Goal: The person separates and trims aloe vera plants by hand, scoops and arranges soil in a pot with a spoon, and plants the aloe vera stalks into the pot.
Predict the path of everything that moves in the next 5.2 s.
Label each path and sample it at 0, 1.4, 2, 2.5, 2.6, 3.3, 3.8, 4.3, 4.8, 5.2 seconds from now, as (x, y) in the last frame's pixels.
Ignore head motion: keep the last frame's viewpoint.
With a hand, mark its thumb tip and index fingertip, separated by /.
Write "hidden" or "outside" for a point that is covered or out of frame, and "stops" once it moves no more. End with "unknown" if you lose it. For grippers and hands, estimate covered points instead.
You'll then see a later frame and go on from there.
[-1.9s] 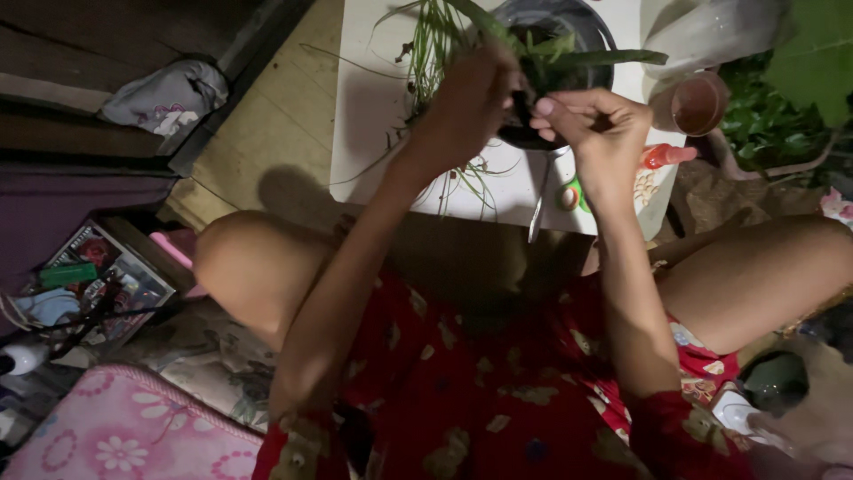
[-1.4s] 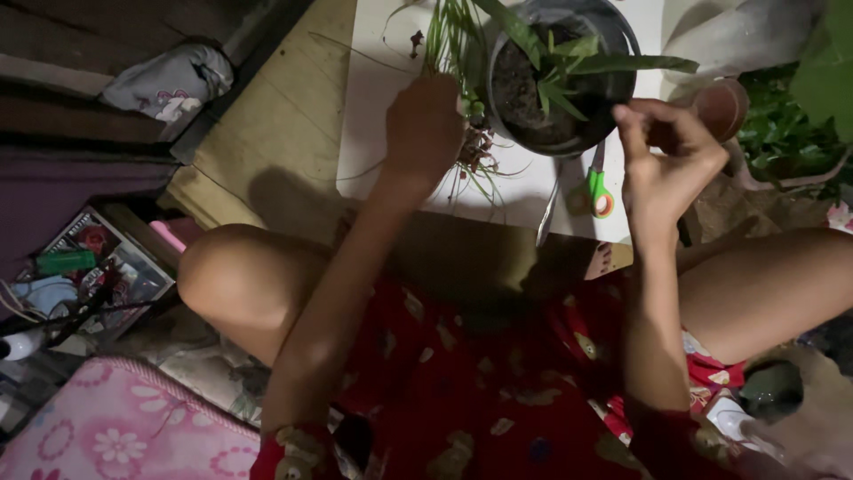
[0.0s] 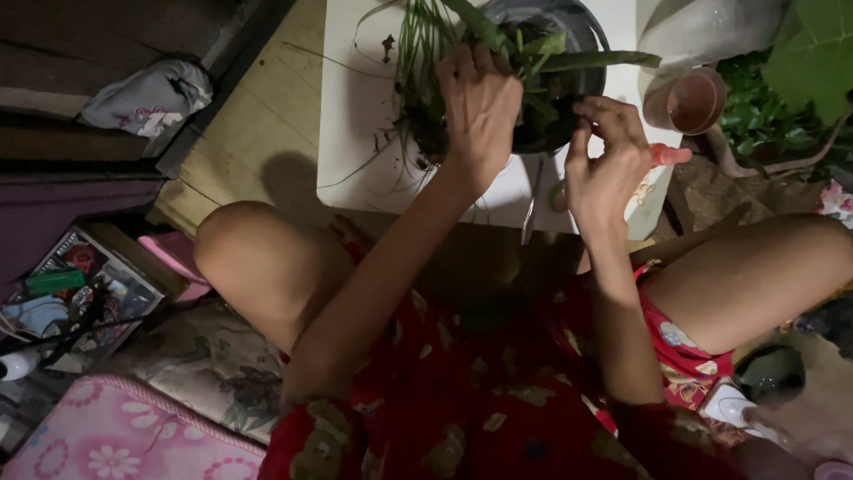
left hand: (494, 88)/(492, 74) (540, 86)/(528, 83) (536, 80)/(525, 82) (527, 75)/(516, 77) (518, 64)/(509, 72) (471, 95)/(475, 93) (490, 90)/(500, 40) (491, 63)/(495, 47) (436, 99)/(450, 68) (506, 95)/(496, 79)
right hand: (588, 129)/(581, 107) (557, 104)/(557, 74) (569, 96)/(566, 81) (563, 100)/(564, 85) (573, 98)/(573, 85) (581, 111)/(579, 89) (565, 117)/(565, 100) (570, 116)/(566, 96) stops

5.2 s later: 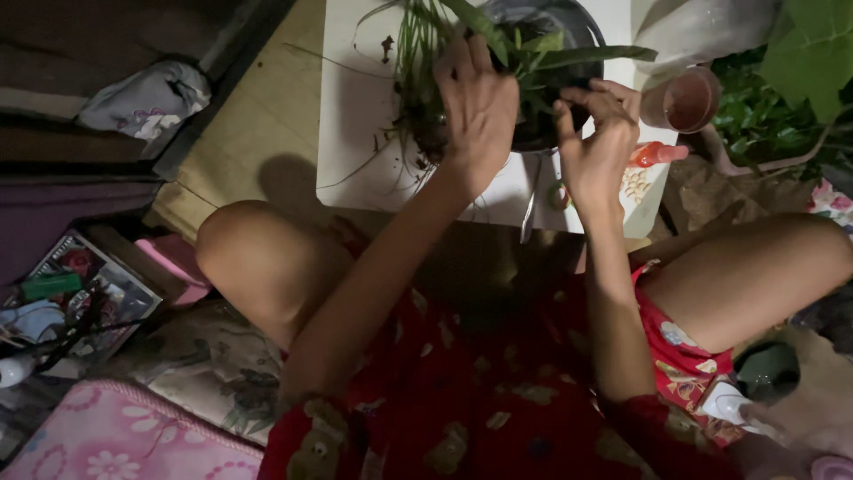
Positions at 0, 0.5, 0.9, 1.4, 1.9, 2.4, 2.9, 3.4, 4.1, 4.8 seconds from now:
metal spoon: (533, 195) (533, 195) (533, 195) (533, 195) (533, 195) (533, 195) (533, 195) (531, 178) (555, 180) (515, 124)
left hand: (502, 93)/(492, 77) (499, 94)/(494, 94) (488, 88)/(498, 57) (444, 76)/(441, 74) (476, 46)/(455, 55) (488, 32)/(486, 28) (493, 44)/(482, 46) outside/(500, 10) outside (480, 9)/(489, 2)
right hand: (563, 107)/(568, 95) (561, 112)/(564, 96) (562, 116)/(564, 99) (563, 114)/(565, 98) (578, 84)/(578, 59) (545, 92)/(562, 79) (528, 190)/(546, 180) (522, 188)/(539, 185) (564, 208)/(574, 193) (540, 159)/(523, 134)

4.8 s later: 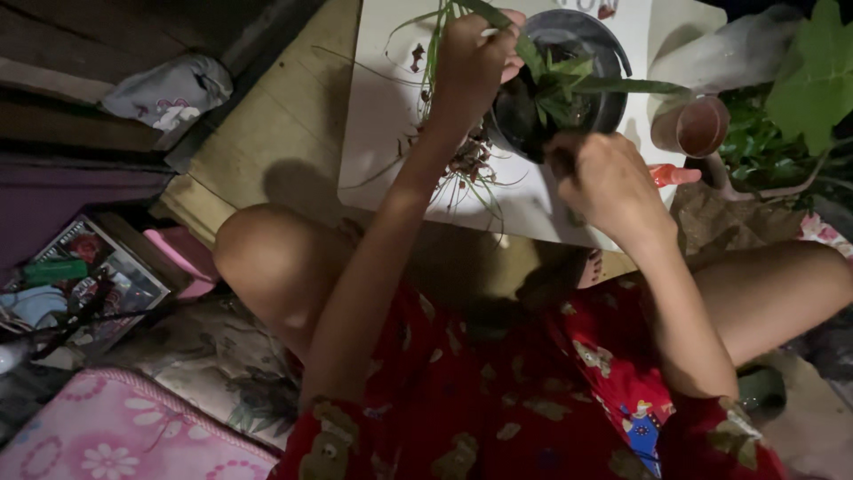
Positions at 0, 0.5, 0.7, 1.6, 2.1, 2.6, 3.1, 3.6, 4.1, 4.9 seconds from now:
metal spoon: (548, 144) hidden hidden (556, 139) (553, 138) (549, 136) (546, 135) (528, 129) (547, 144) (563, 156)
left hand: (514, 29)/(522, 23) (513, 27)/(524, 21) (513, 25)/(526, 20) (505, 32)/(515, 27) (505, 35)/(514, 31) (503, 29)/(494, 53) (494, 25)/(503, 39) (496, 26)/(504, 36) (489, 28)/(505, 27) (485, 30)/(503, 28)
right hand: (563, 178)/(549, 153) (547, 152)/(549, 141) (551, 128)/(550, 130) (571, 154)/(565, 143) (564, 164)/(557, 149) (539, 128)/(544, 130) (569, 147)/(562, 137) (564, 161)/(566, 170) (570, 148)/(577, 156) (584, 167)/(591, 179)

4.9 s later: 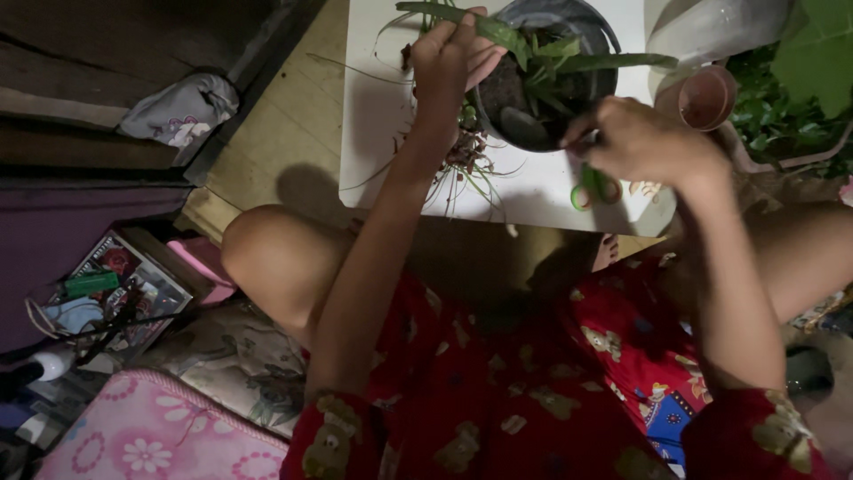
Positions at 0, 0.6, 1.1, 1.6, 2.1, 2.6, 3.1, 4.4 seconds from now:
metal spoon: (549, 137) (560, 127) (615, 95) (622, 177) (577, 213) (568, 195) (585, 186) (636, 163)
left hand: (467, 19)/(486, 15) (467, 17)/(487, 15) (469, 16)/(486, 29) (498, 119)/(525, 93) (628, 175)/(591, 107) (583, 158)/(572, 159) (508, 152)/(512, 129) (536, 152)/(540, 126)
right hand: (578, 148)/(587, 159) (602, 145)/(583, 130) (666, 117)/(678, 117) (650, 232)/(642, 221) (580, 214)/(581, 211) (570, 212)/(571, 215) (583, 220)/(581, 215) (637, 194)/(630, 191)

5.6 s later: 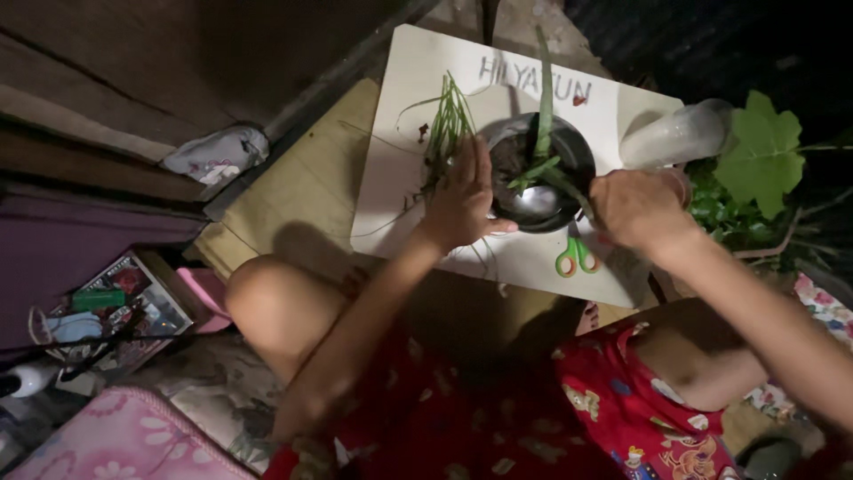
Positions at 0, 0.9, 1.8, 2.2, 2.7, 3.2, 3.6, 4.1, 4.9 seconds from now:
metal spoon: (565, 204) (540, 206) (573, 194) (638, 205) (560, 269) (548, 260) (630, 247) (609, 172) (601, 163)
left hand: (519, 231)/(478, 136) (525, 228)/(479, 136) (527, 224)/(487, 131) (509, 218)/(477, 137) (548, 188)/(532, 146) (553, 148)/(533, 119) (544, 148)/(534, 135) (535, 157)/(529, 142) (545, 155)/(537, 141)
right hand: (606, 196)/(613, 212) (552, 212)/(572, 225) (593, 186)/(602, 181) (680, 248)/(699, 246) (563, 289)/(560, 293) (549, 288)/(541, 286) (598, 280)/(595, 271) (667, 197)/(639, 157) (671, 175)/(639, 151)

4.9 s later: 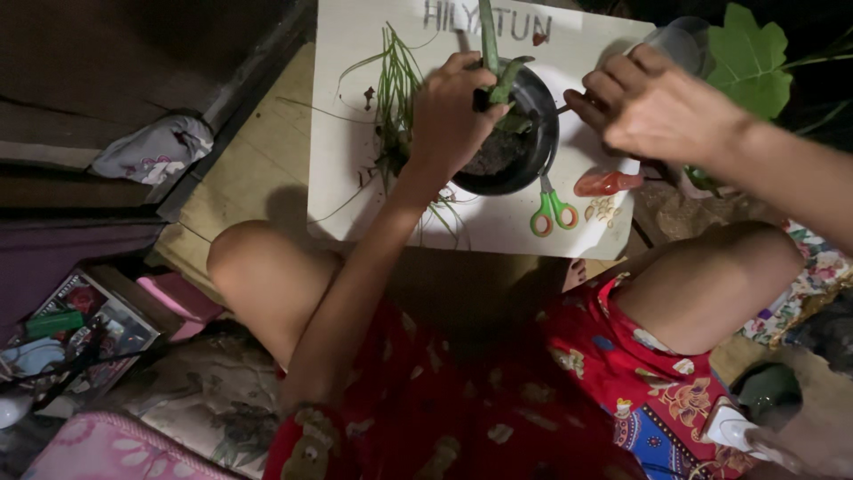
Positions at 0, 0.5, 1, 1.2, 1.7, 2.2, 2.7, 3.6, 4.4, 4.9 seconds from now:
metal spoon: (562, 109) (565, 108) (561, 105) (561, 102) (671, 51) (640, 135) (623, 186) (606, 186) (604, 190) (599, 193)
left hand: (505, 110)/(495, 96) (508, 113)/(496, 92) (508, 114)/(493, 94) (509, 116)/(496, 89) (524, 134)/(519, 77) (557, 186)/(567, 144) (541, 203)/(554, 167) (534, 182)/(529, 175) (505, 209)/(519, 177) (540, 205)/(532, 169)
right hand: (635, 112)/(600, 91) (624, 109)/(579, 91) (628, 96)/(600, 81) (635, 96)/(619, 83) (696, 84)/(698, 69) (657, 176)/(647, 174) (633, 220)/(622, 212) (618, 216)/(604, 207) (620, 220)/(606, 208) (615, 223)/(602, 210)

